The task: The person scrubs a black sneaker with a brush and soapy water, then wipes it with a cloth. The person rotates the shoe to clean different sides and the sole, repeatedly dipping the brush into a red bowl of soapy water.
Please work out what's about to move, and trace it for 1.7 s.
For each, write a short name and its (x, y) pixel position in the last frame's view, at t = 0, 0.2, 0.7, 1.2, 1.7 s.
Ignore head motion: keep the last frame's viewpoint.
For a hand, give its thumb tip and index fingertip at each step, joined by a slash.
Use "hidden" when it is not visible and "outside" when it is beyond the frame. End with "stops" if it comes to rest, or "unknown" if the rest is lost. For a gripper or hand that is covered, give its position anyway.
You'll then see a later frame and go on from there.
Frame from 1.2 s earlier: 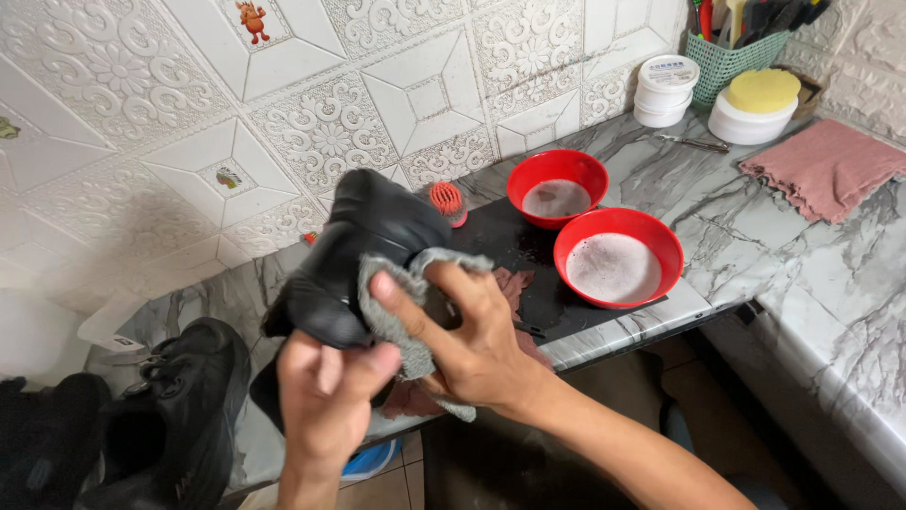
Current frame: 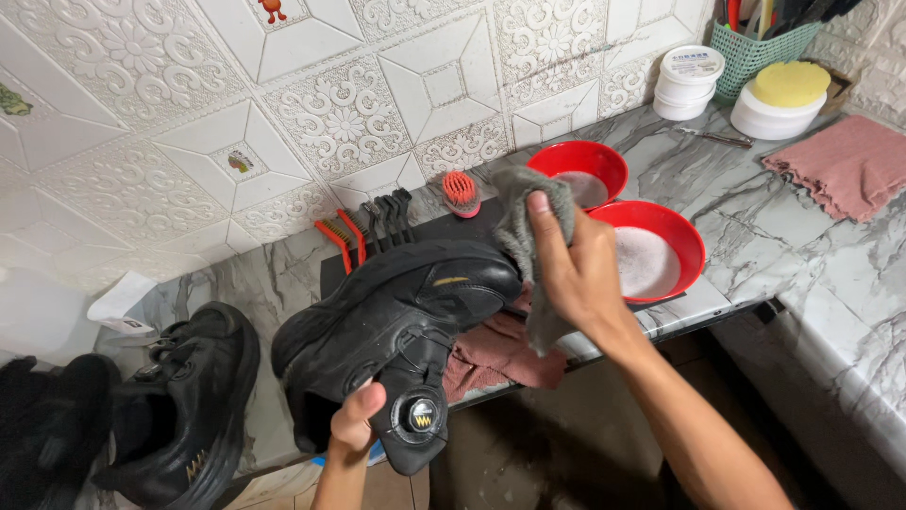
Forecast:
black sneaker with dial: (389, 326) (378, 308) (373, 214) (366, 215) (354, 217)
grey cloth: (532, 234) (612, 192) (711, 270) stops
thin black brush: hidden (502, 307) (502, 307) (475, 294) (534, 198)
left hand: (379, 396)/(406, 358) (330, 364)/(369, 316) (339, 255)/(371, 217) (429, 252)/(409, 200) (381, 248)/(393, 218)
right hand: (540, 210)/(543, 251) (614, 167)/(623, 194) (606, 246)/(615, 210) (487, 323)/(497, 307) (573, 204)/(557, 198)

